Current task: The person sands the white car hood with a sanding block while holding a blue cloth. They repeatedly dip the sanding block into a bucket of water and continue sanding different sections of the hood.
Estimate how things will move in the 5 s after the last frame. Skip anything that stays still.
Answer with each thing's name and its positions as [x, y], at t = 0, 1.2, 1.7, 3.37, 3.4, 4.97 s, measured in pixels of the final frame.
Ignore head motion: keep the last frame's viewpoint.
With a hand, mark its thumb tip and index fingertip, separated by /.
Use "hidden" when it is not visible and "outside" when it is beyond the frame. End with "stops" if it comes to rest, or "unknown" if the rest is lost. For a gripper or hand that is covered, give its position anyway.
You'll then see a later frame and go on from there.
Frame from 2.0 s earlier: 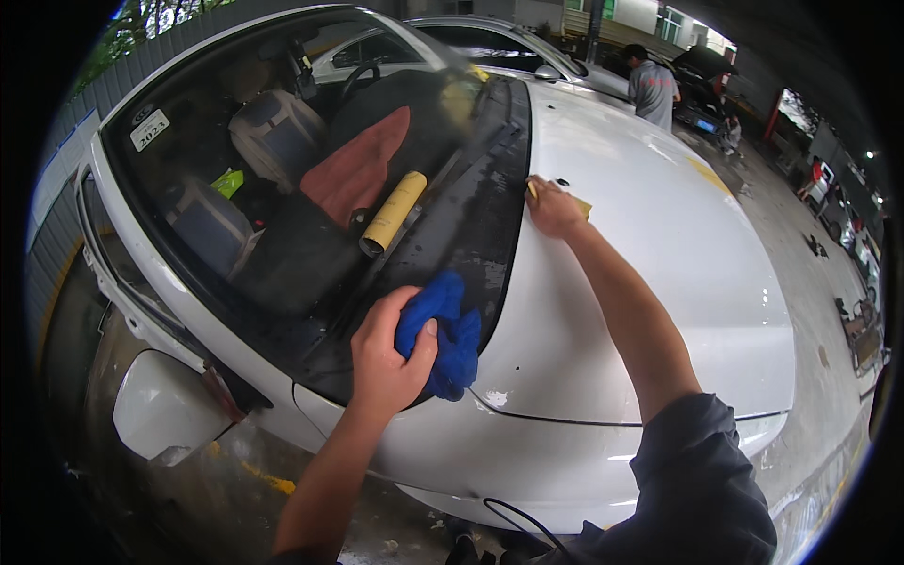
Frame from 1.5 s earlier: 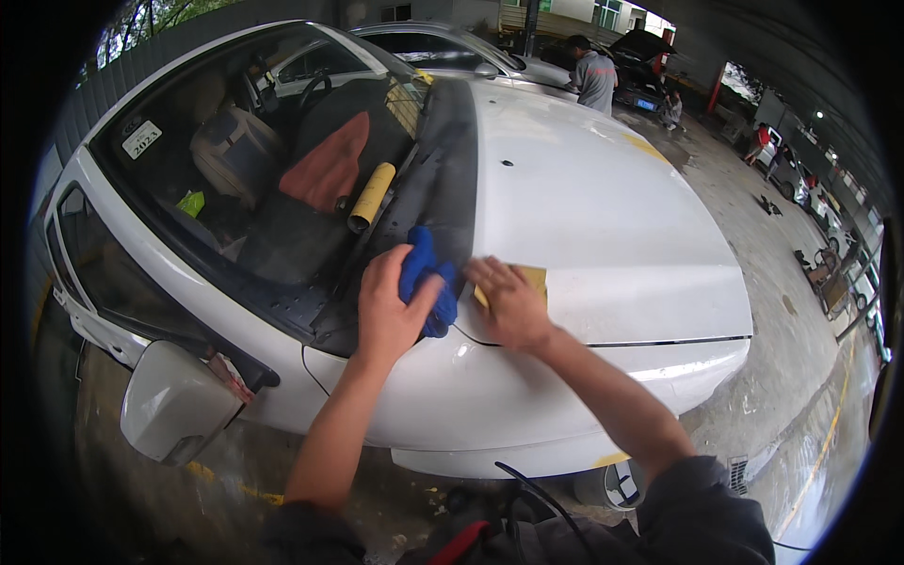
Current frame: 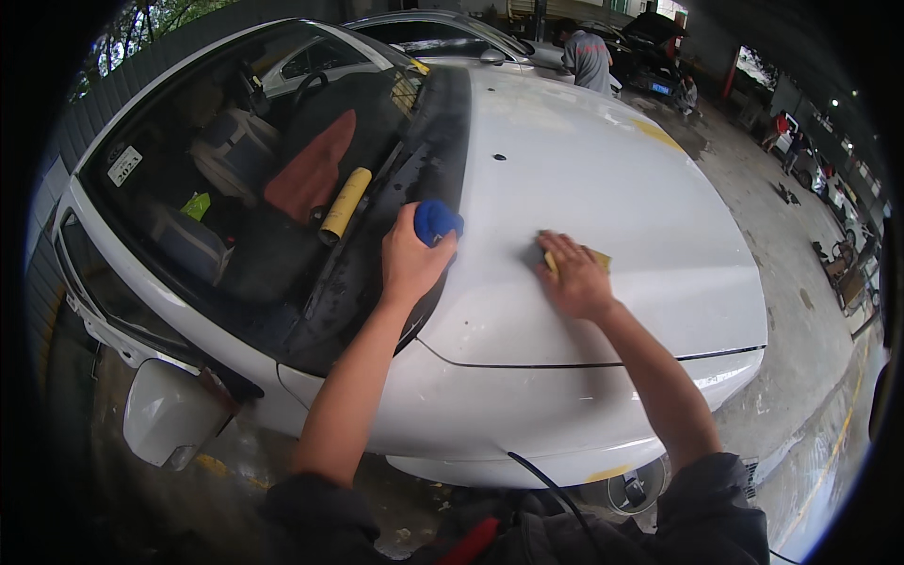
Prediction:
yellow and black sanding block: [581, 263] [511, 251] [521, 294] [506, 267] [502, 262] [538, 252]
right hand: [536, 269]/[536, 242] [470, 269]/[465, 237] [482, 328]/[471, 289] [466, 296]/[464, 256] [459, 286]/[461, 248] [503, 271]/[500, 241]

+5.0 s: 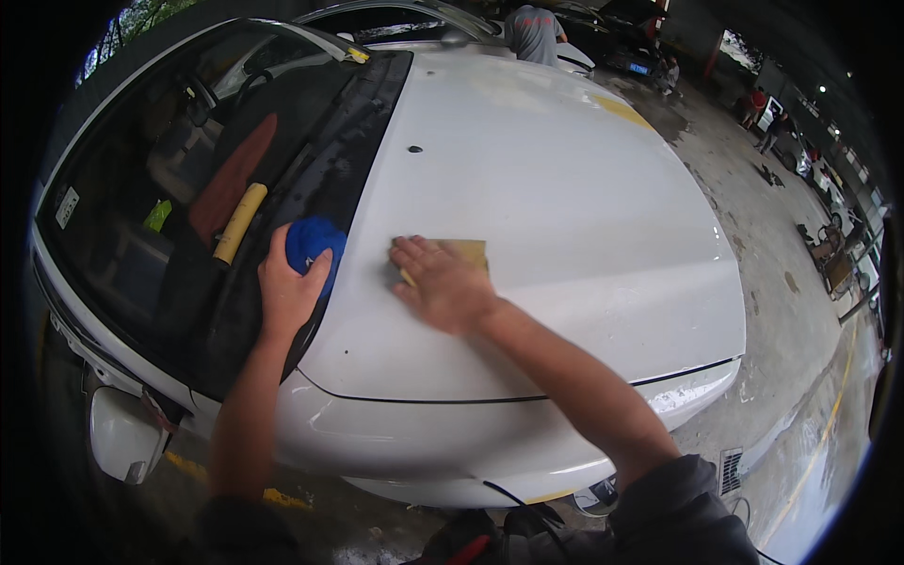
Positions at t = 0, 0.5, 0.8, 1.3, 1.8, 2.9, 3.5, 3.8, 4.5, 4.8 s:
yellow and black sanding block: [449, 260] [455, 245] [492, 235] [497, 219] [467, 244] [427, 200] [452, 218] [487, 193] [514, 261] [520, 183]
left hand: [322, 254]/[297, 228] [319, 257]/[294, 232] [322, 262]/[297, 235] [328, 259]/[305, 227] [319, 268]/[292, 239] [335, 257]/[308, 226] [330, 255]/[303, 227] [332, 257]/[307, 225] [315, 275]/[289, 243] [335, 255]/[309, 221]
right hand: [405, 286]/[408, 250] [413, 273]/[412, 239] [442, 248]/[450, 215] [447, 233]/[457, 199] [435, 280]/[418, 246] [398, 231]/[385, 204] [419, 249]/[407, 221] [460, 214]/[448, 193] [495, 305]/[468, 273] [490, 199]/[481, 179]

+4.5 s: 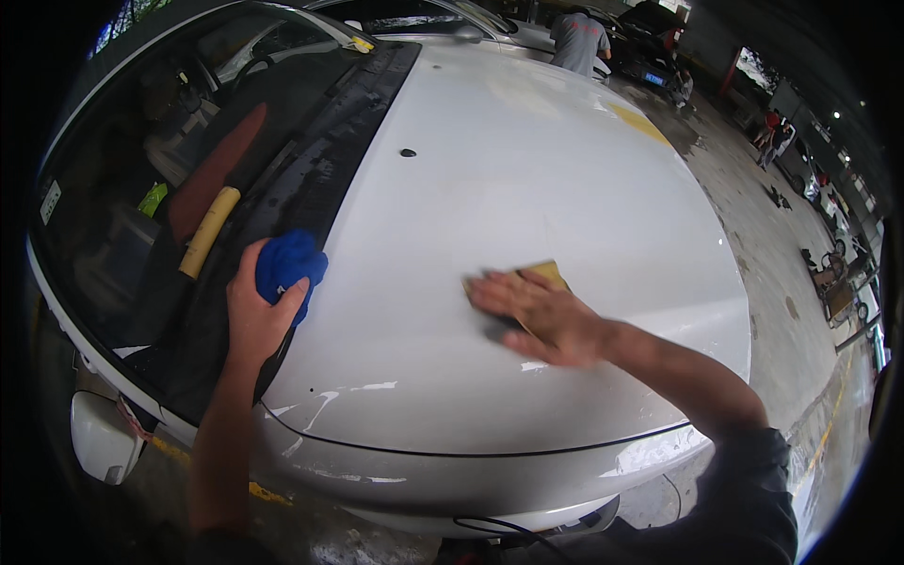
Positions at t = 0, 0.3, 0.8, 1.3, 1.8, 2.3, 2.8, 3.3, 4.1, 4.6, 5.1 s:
blue cloth: [291, 268] [315, 250] [313, 251] [306, 252] [312, 249] [311, 253] [301, 248] [293, 251] [301, 250] [345, 240] [566, 205]
yellow and black sanding block: [531, 290] [547, 195] [577, 188] [565, 196] [542, 199] [490, 211] [442, 221] [407, 274] [500, 312] [568, 295] [522, 271]
left hand: [301, 282]/[275, 243] [325, 263]/[298, 219] [319, 264]/[294, 221] [314, 265]/[290, 224] [322, 261]/[297, 219] [320, 266]/[294, 225] [313, 255]/[282, 219] [305, 260]/[277, 225] [321, 257]/[291, 222] [363, 284]/[344, 210] [554, 215]/[559, 184]
right hand: [503, 339]/[477, 296] [511, 211]/[503, 185] [540, 205]/[535, 179] [521, 215]/[513, 185] [500, 215]/[495, 182] [448, 239]/[438, 205] [397, 253]/[392, 215] [366, 320]/[353, 272] [454, 350]/[437, 296] [515, 311]/[523, 264] [469, 285]/[476, 244]

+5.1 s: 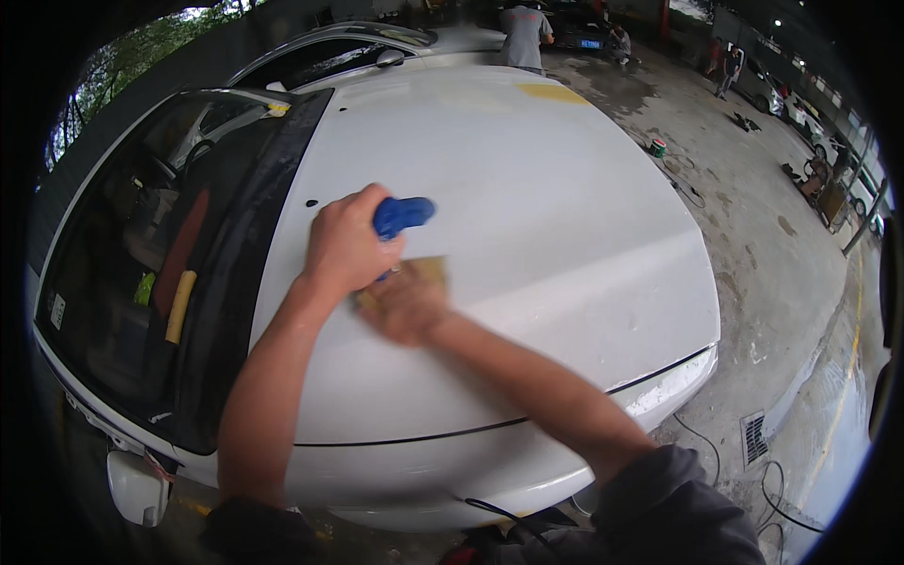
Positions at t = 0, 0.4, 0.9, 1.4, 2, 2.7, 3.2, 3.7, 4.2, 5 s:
blue cloth: [398, 218] [522, 204] [298, 275] stops
yellow and black sanding block: [408, 281] [433, 286] [400, 258] [422, 230] [556, 208] [424, 271] [435, 278] [460, 269] [535, 250] [517, 243]
left hand: [390, 230]/[385, 203] [516, 214]/[508, 192] [304, 281]/[289, 258] [304, 287]/[288, 264] [302, 284]/[287, 260] [303, 280]/[289, 258] [306, 277]/[291, 255] [304, 280]/[288, 257] stops
right hand: [360, 306]/[367, 270] [384, 300]/[392, 283] [353, 288]/[358, 254] [380, 250]/[385, 221] [512, 208]/[520, 187] [377, 304]/[379, 271] [396, 307]/[396, 276] [422, 299]/[420, 268] [498, 268]/[498, 238] [477, 264]/[477, 235]

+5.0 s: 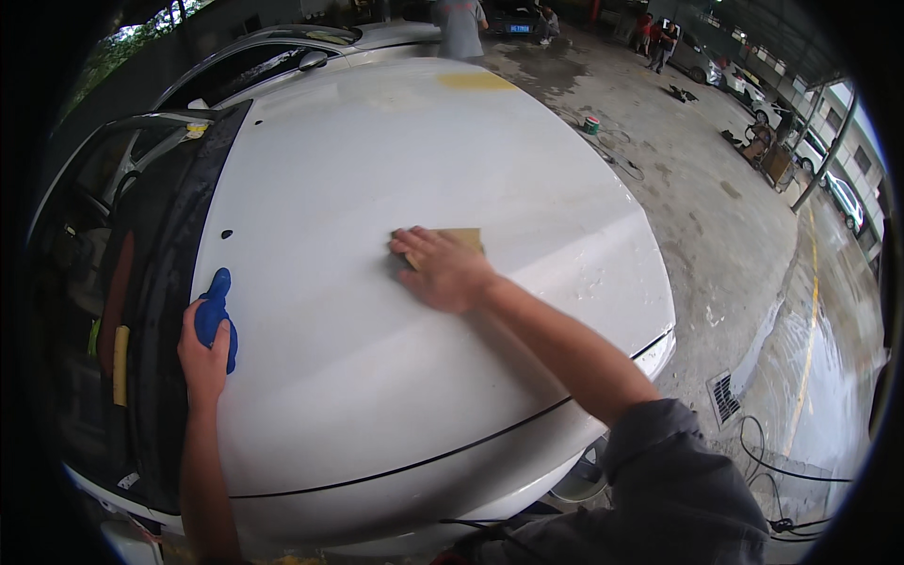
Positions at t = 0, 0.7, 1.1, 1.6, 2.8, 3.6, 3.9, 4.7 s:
blue cloth: [215, 316] [210, 319] [216, 312] [206, 321] [594, 466] [561, 470] [627, 445] [213, 321]
yellow and black sanding block: [444, 247] [466, 249] [490, 245] [404, 289] [590, 485] [573, 470] [603, 466] [714, 369]
left hand: [222, 323]/[205, 302] [218, 324]/[200, 302] [225, 318]/[208, 297] [213, 325]/[196, 304] [593, 476]/[591, 463] [560, 477]/[561, 464] [621, 451]/[618, 436] [265, 302]/[214, 298]
right hand: [402, 277]/[400, 243] [423, 270]/[427, 234] [446, 267]/[448, 235] [378, 315]/[371, 279] [609, 477]/[592, 484] [572, 474]/[575, 471] [615, 460]/[608, 461] [727, 366]/[719, 367]

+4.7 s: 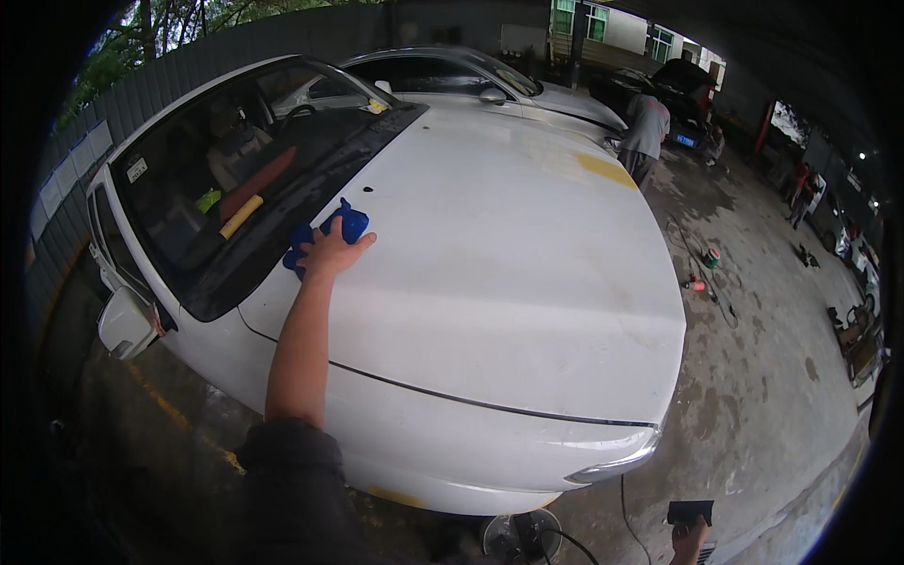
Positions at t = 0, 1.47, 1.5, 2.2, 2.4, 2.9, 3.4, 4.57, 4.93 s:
blue cloth: [328, 232] [572, 265] [573, 266] [562, 279] [576, 269] [618, 372] [629, 372] [624, 369] [628, 377]
yellow and black sanding block: [691, 513] [627, 273] [627, 281] [642, 296] [604, 270] [589, 298] [614, 309] [616, 306] [638, 314]
left hand: [369, 241]/[336, 220] [573, 279]/[565, 281] [573, 279]/[564, 280] [564, 273]/[555, 281] [576, 270]/[568, 278] [622, 369]/[618, 375] [633, 374]/[629, 381] [630, 369]/[625, 376] [632, 376]/[629, 383]
right hand: [703, 515]/[696, 513] [630, 283]/[622, 258] [629, 289]/[619, 265] [647, 315]/[632, 301] [615, 309]/[599, 292] [609, 320]/[578, 310] [630, 336]/[601, 325] [634, 326]/[611, 326] [653, 328]/[633, 329]

